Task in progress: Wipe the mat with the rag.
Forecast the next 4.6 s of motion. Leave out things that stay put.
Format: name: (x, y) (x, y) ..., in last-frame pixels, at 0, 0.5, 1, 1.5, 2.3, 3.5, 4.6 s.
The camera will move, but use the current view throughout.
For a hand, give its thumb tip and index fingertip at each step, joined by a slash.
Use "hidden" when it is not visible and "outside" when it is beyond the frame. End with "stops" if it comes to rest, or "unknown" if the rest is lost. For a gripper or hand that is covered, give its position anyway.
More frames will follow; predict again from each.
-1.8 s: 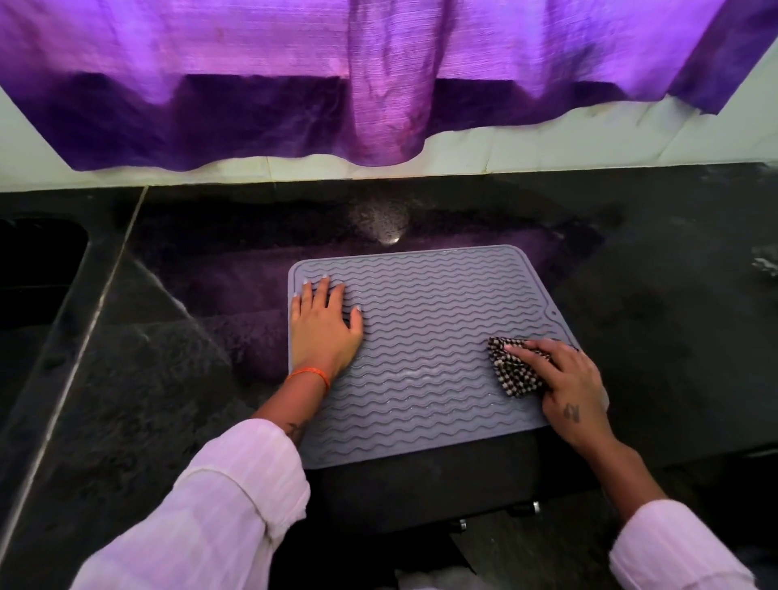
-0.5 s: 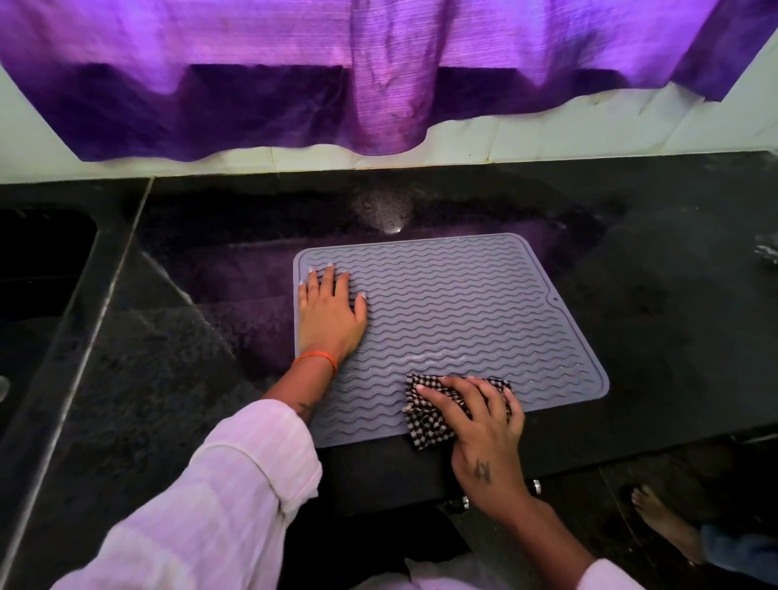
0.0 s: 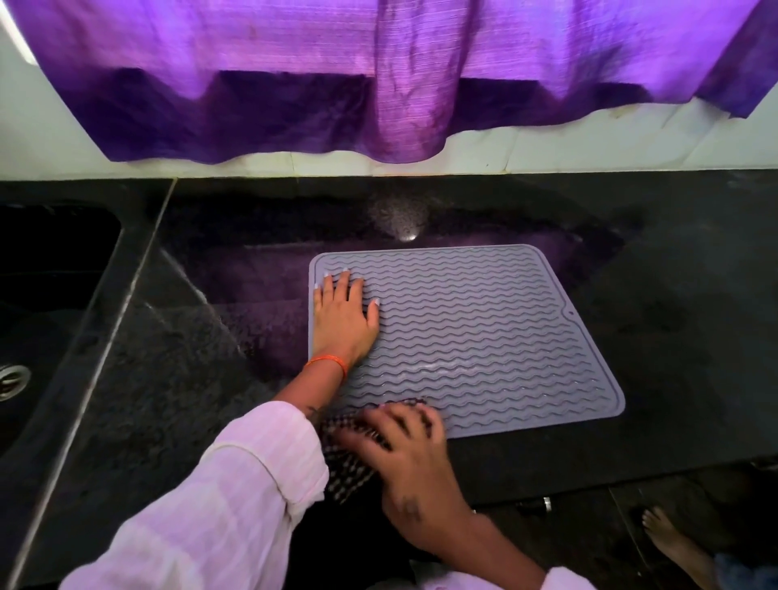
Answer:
black and white checkered rag: (356, 453) (333, 437) (337, 359) (339, 304) (310, 276) (476, 259) (328, 314)
left hand: (374, 296)/(357, 273) (350, 275)/(356, 270) (304, 284)/(311, 277) (309, 281)/(310, 276) (295, 287)/(281, 269) (306, 297)/(287, 271) (296, 305)/(276, 265)
right hand: (377, 484)/(337, 428) (364, 449)/(316, 408) (370, 374)/(331, 340) (357, 310)/(334, 268) (310, 293)/(308, 260) (473, 261)/(480, 236) (329, 332)/(332, 291)

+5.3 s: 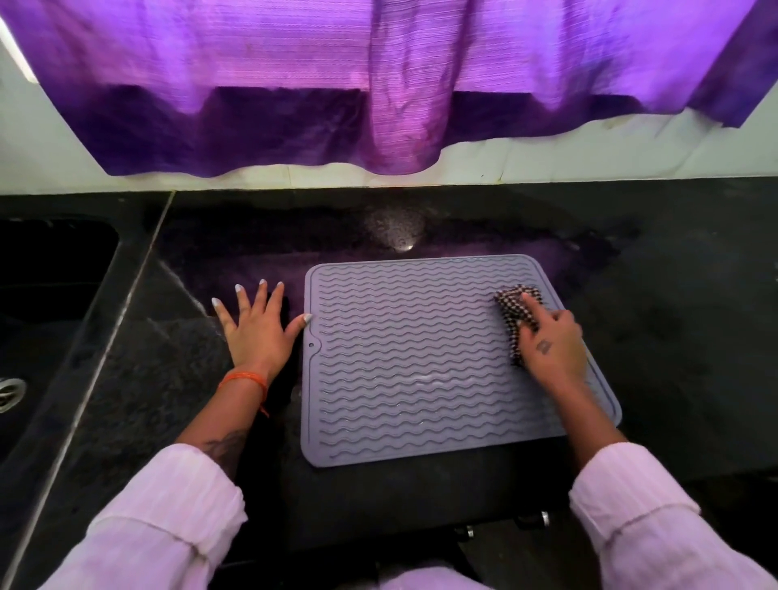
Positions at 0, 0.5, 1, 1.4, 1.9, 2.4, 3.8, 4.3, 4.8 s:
black and white checkered rag: (519, 315) (509, 321) (315, 386) (414, 375) (563, 362) (562, 347) (330, 269) (331, 277) (324, 286)
right hand: (523, 324)/(528, 293) (507, 331)/(519, 295) (316, 425)/(315, 374) (421, 395)/(415, 353) (584, 391)/(570, 352) (562, 371)/(598, 329) (346, 285)/(327, 252) (352, 283)/(321, 257) (345, 287)/(317, 264)

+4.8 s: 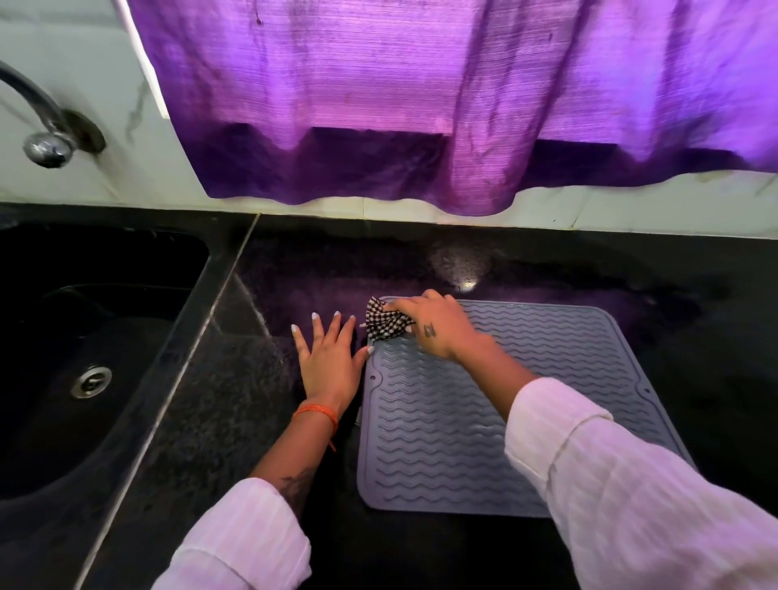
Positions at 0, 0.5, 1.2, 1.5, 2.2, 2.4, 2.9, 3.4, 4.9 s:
black and white checkered rag: (389, 319) (389, 338) (397, 363) (392, 379) (383, 404) (380, 411) (377, 440) (392, 489) (448, 443)
right hand: (410, 322)/(385, 296) (420, 352)/(392, 320) (423, 381)/(400, 347) (420, 394)/(394, 359) (406, 426)/(380, 390) (403, 419)/(377, 387) (402, 455)/(376, 421) (414, 514)/(391, 476) (461, 440)/(442, 408)

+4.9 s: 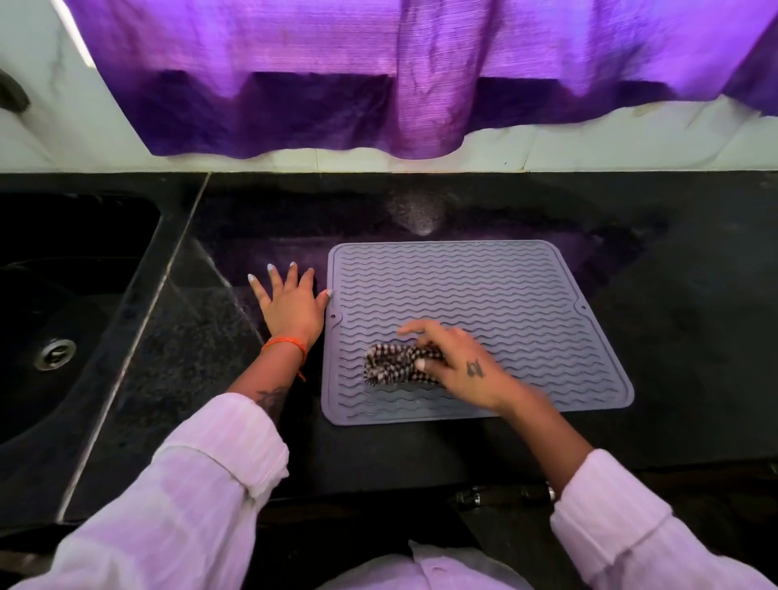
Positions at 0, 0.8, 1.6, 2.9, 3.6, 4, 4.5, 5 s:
black and white checkered rag: (402, 362) (395, 373) (395, 344) (448, 288) (467, 293) (442, 302) (458, 279) (418, 315)
left hand: (328, 286)/(308, 267) (329, 287)/(311, 269) (331, 284)/(331, 254) (365, 290)/(358, 265) (364, 290)/(357, 266) (363, 290)/(357, 266) (364, 290)/(356, 265) (380, 290)/(370, 263)
right hand: (414, 359)/(395, 332) (406, 384)/(380, 358) (409, 361)/(378, 337) (433, 285)/(442, 268) (459, 284)/(466, 267) (427, 306)/(435, 291) (450, 276)/(449, 257) (414, 334)/(411, 296)

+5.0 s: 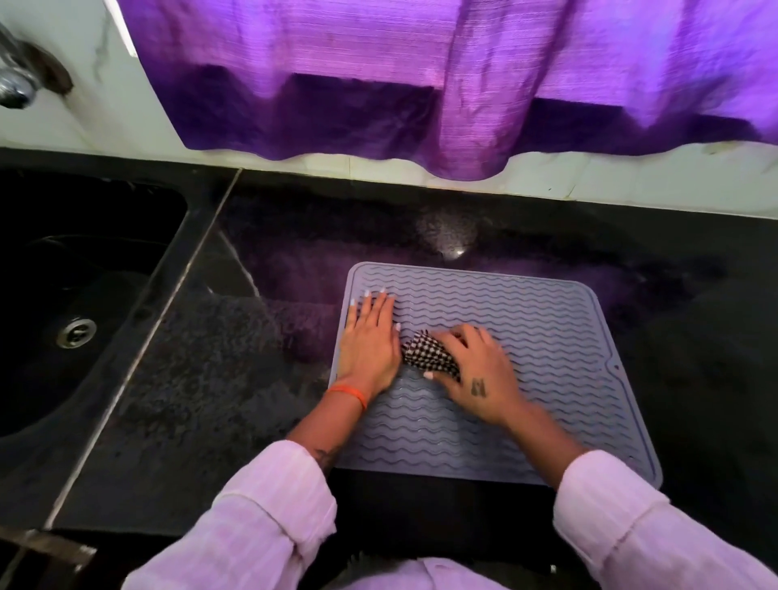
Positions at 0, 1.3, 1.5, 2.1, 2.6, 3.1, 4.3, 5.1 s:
black and white checkered rag: (433, 353) (414, 288) (418, 267) (434, 271) (441, 310) (441, 329) (482, 345) (430, 357)
right hand: (426, 372)/(429, 330) (416, 299)/(413, 266) (425, 277)/(419, 247) (449, 274)/(434, 246) (467, 313)/(434, 288) (470, 340)/(432, 312) (477, 339)/(477, 317) (438, 350)/(423, 327)

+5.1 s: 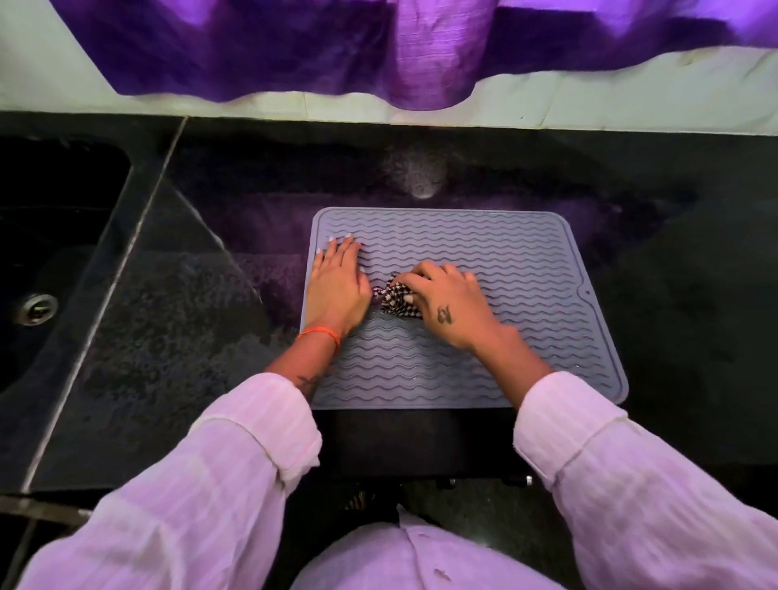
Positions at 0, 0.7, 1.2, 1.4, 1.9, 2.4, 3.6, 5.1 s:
black and white checkered rag: (401, 298) (421, 308) (415, 354) (415, 368) (461, 382) (462, 339) (466, 261) (497, 220)
right hand: (409, 289)/(393, 268) (422, 306)/(419, 283) (424, 357)/(409, 335) (418, 374)/(407, 348) (467, 363)/(455, 354) (463, 308)/(469, 313) (498, 270)/(470, 242) (526, 239)/(503, 204)

